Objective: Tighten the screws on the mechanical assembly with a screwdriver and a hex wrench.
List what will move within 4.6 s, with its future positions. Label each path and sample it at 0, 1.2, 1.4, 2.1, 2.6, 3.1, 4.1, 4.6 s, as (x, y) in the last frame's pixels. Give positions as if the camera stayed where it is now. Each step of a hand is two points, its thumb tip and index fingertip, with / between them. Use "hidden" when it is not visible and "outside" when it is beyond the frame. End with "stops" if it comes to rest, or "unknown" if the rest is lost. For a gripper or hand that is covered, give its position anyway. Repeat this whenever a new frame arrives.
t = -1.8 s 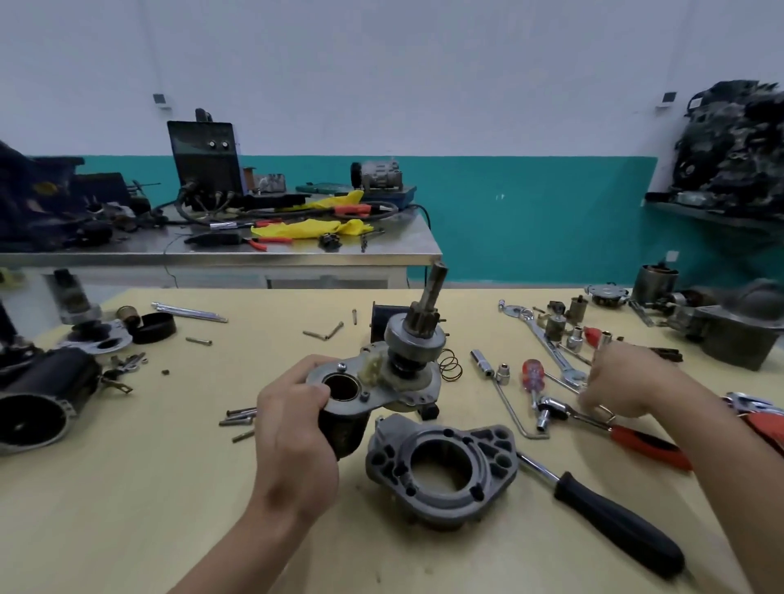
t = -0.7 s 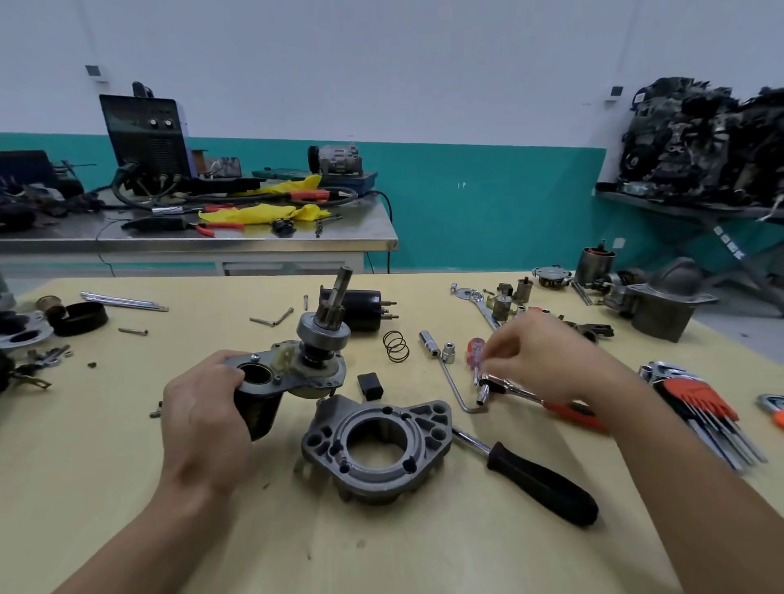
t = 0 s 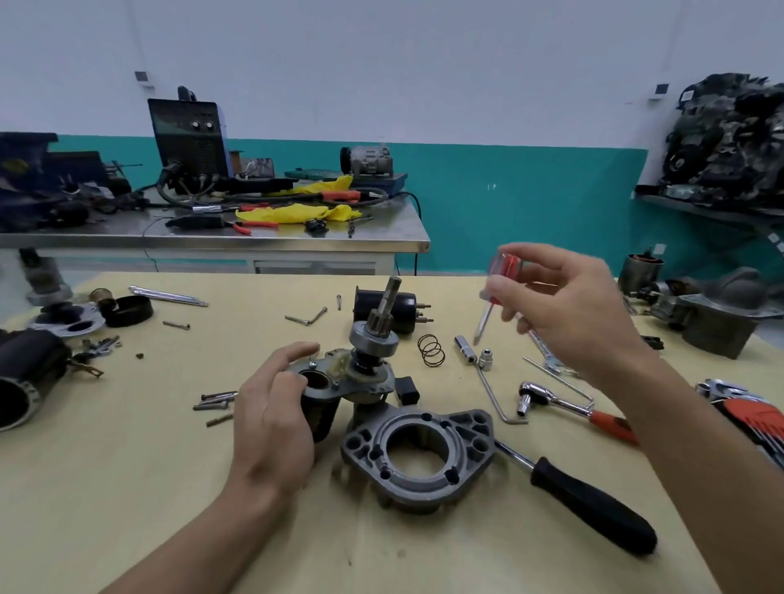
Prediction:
stubby red and clear screwdriver: (497, 287) (351, 311) (361, 312) (361, 326) (362, 329) (365, 330) (366, 325) (364, 322)
left hand: (296, 372)/(329, 346) (313, 382)/(348, 353) (314, 380)/(349, 353) (320, 387)/(351, 358) (320, 386)/(353, 357) (320, 386)/(351, 357) (323, 387)/(355, 356) (326, 384)/(358, 359)
right hand: (484, 282)/(491, 255) (329, 305)/(360, 300) (330, 282)/(370, 315) (344, 269)/(369, 311) (340, 282)/(370, 319) (348, 289)/(380, 318) (343, 314)/(367, 317) (351, 305)/(377, 317)

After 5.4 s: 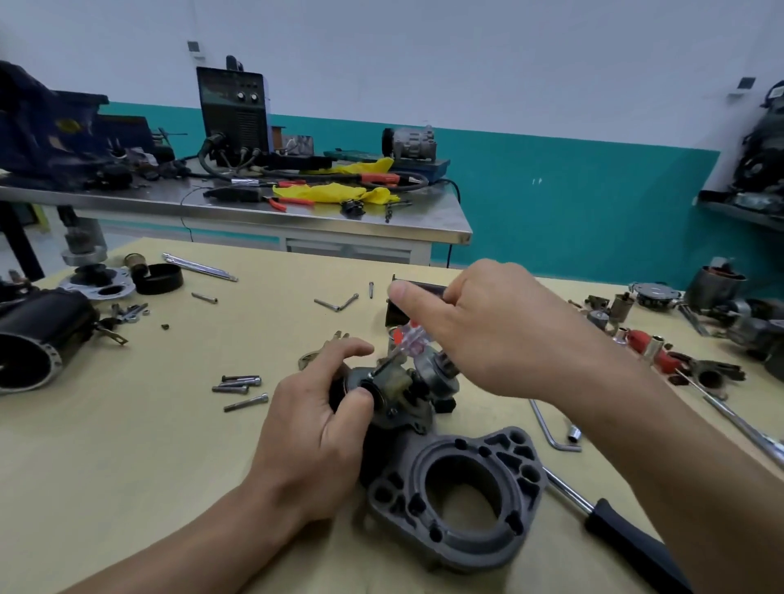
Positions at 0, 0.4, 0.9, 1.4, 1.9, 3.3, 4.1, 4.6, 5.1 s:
starter motor drive assembly with pinion shaft: (397, 392) (401, 399) (403, 402) (405, 406) (407, 406) (407, 389) (405, 395) (407, 404) (404, 396)
stubby red and clear screwdriver: (408, 340) (425, 337) (424, 346) (428, 349) (430, 352) (580, 402) stops
silver L-shaped hex wrench: hidden hidden hidden hidden hidden hidden hidden (540, 300) (478, 361)
grey cast metal housing: (458, 494) (469, 508) stops
left hand: (360, 387)/(387, 353) (365, 396)/(391, 365) (369, 399)/(400, 386) (370, 402)/(400, 379) (376, 406)/(401, 380) (365, 391)/(399, 354) (362, 391)/(401, 358) (372, 394)/(429, 388) (365, 368)/(401, 393)
right hand: (392, 280)/(459, 350) (405, 329)/(427, 339) (406, 318)/(450, 359) (404, 328)/(427, 357) (409, 323)/(428, 360) (600, 408)/(612, 407) (605, 404)/(612, 399) (557, 316)/(545, 309) (468, 347)/(457, 360)

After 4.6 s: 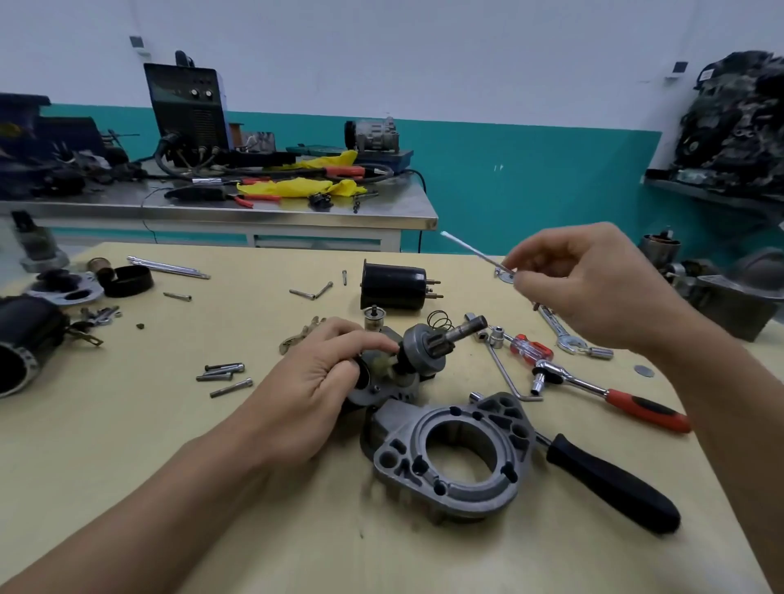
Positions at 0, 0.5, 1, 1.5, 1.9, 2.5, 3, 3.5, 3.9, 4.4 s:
silver L-shaped hex wrench: (492, 262) (443, 316) (416, 329) (417, 327) (413, 320) (412, 316) (409, 312) stops
left hand: (352, 362)/(403, 354) (343, 342)/(379, 361) (344, 341)/(377, 362) (341, 336)/(373, 358) (335, 330)/(367, 349) (330, 328)/(369, 343) (340, 326)/(373, 345) (333, 329)/(370, 344) stops
right hand: (511, 279)/(500, 274) (435, 312)/(426, 323) (430, 303)/(426, 326) (426, 310)/(418, 326) (410, 310)/(401, 324) (403, 296)/(414, 324) (405, 298)/(398, 321) (399, 292)/(395, 310) (400, 294)/(398, 321) (408, 284)/(395, 307)

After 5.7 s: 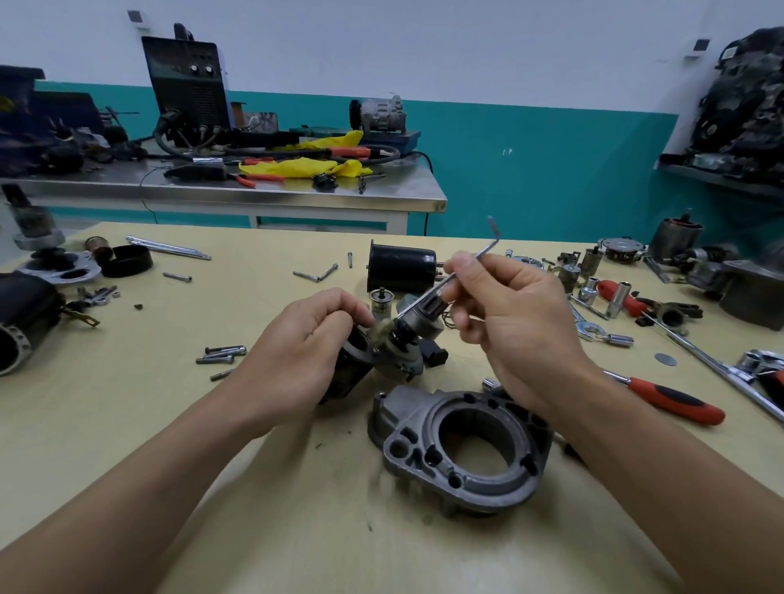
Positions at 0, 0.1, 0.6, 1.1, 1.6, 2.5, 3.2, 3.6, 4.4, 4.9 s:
starter motor drive assembly with pinion shaft: (383, 345) (383, 345) (380, 351) (378, 355) (366, 363) stops
stubby red and clear screwdriver: (556, 336) (556, 336) (556, 336) (556, 336) (556, 336) (556, 336) (566, 289) (435, 315) (412, 304) (406, 312)
silver L-shaped hex wrench: (452, 277) (454, 284) (464, 308) (467, 316) (489, 291) (525, 354) (525, 354) hidden hidden hidden
left hand: (340, 311)/(375, 329) (344, 313)/(373, 325) (339, 323)/(370, 317) (334, 328)/(367, 324) (316, 330)/(347, 328) (333, 329)/(353, 341) (332, 309)/(351, 342) (318, 271)/(362, 329) stops
right hand: (452, 257)/(443, 278) (458, 264)/(444, 281) (473, 279)/(456, 304) (470, 292)/(450, 313) (500, 264)/(483, 285) (540, 302)/(546, 317) (539, 290)/(559, 311) (434, 327)/(408, 290) (424, 318)/(401, 284) (416, 322)/(394, 288)

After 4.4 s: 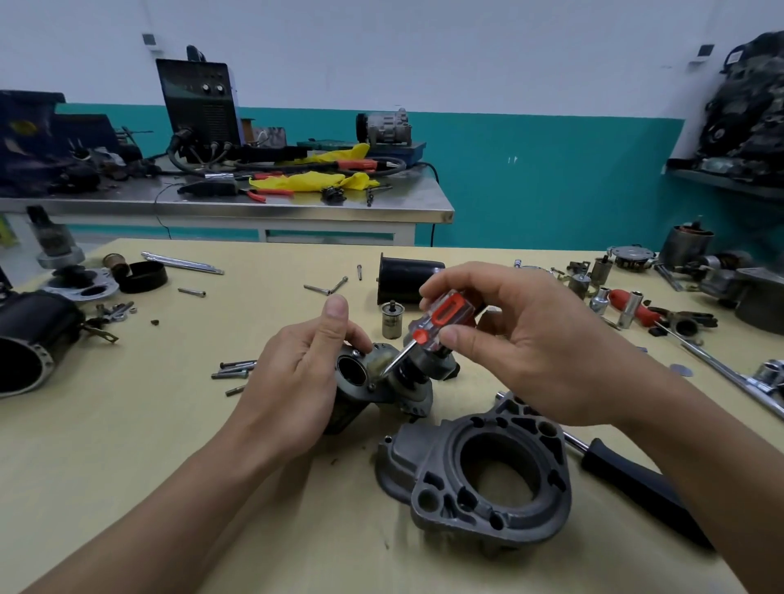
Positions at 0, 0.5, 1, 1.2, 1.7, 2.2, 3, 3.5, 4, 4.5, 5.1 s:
stubby red and clear screwdriver: (431, 327) (422, 333) (416, 332) (410, 343) (418, 336) (419, 338) (418, 336) (415, 337) (418, 336) (422, 343) (408, 362)
left hand: (336, 291)/(373, 346) (338, 292)/(374, 347) (338, 292)/(372, 346) (339, 289)/(372, 348) (338, 289)/(373, 345) (339, 289)/(371, 350) (337, 287)/(370, 351) (337, 288)/(370, 352) (336, 290)/(369, 352) (338, 288)/(372, 344) (325, 332)/(354, 323)
right hand: (438, 335)/(415, 301) (429, 338)/(408, 304) (416, 333)/(406, 310) (381, 296)/(432, 348) (400, 290)/(441, 340) (408, 285)/(444, 345) (394, 277)/(449, 360) (401, 273)/(459, 352) (404, 303)/(429, 333) (378, 324)/(410, 346) (406, 299)/(440, 360)

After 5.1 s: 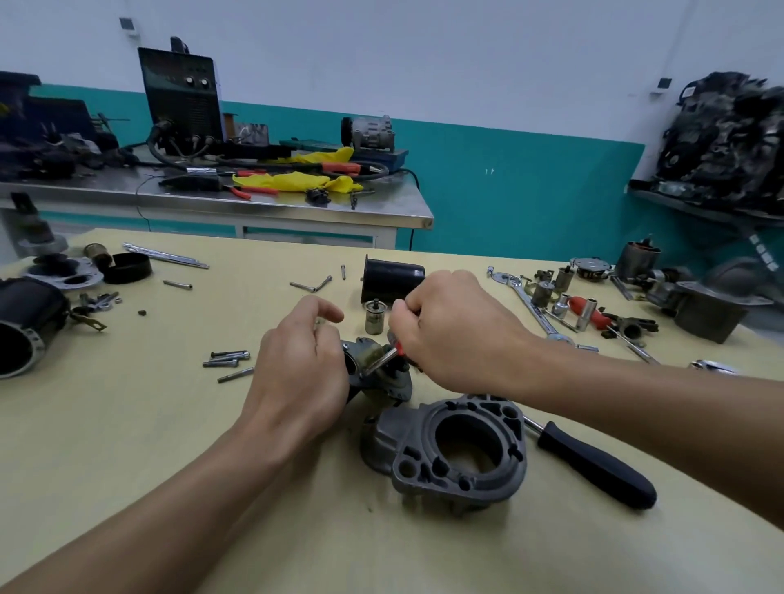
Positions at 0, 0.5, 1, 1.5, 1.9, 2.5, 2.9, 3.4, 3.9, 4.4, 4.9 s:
stubby red and clear screwdriver: (392, 352) (380, 362) (381, 365) (414, 305) (489, 290) (482, 358) (481, 362) stops
left hand: (316, 324)/(342, 317) (321, 317)/(344, 317) (323, 330)/(342, 318) (326, 298)/(340, 312) (330, 296)/(346, 323) (336, 312)/(354, 332) (341, 315)/(357, 338) (340, 317)/(356, 341) (348, 327)/(360, 337) (367, 355)/(365, 331) (367, 361)/(369, 339)
right hand: (392, 296)/(419, 350) (359, 335)/(411, 337) (375, 330)/(429, 340) (395, 280)/(445, 319) (491, 273)/(494, 320) (461, 354)/(479, 353) (457, 360)/(477, 356) (456, 362)/(477, 357) (457, 363)/(477, 356) (458, 365)/(476, 356) (460, 368)/(478, 360)

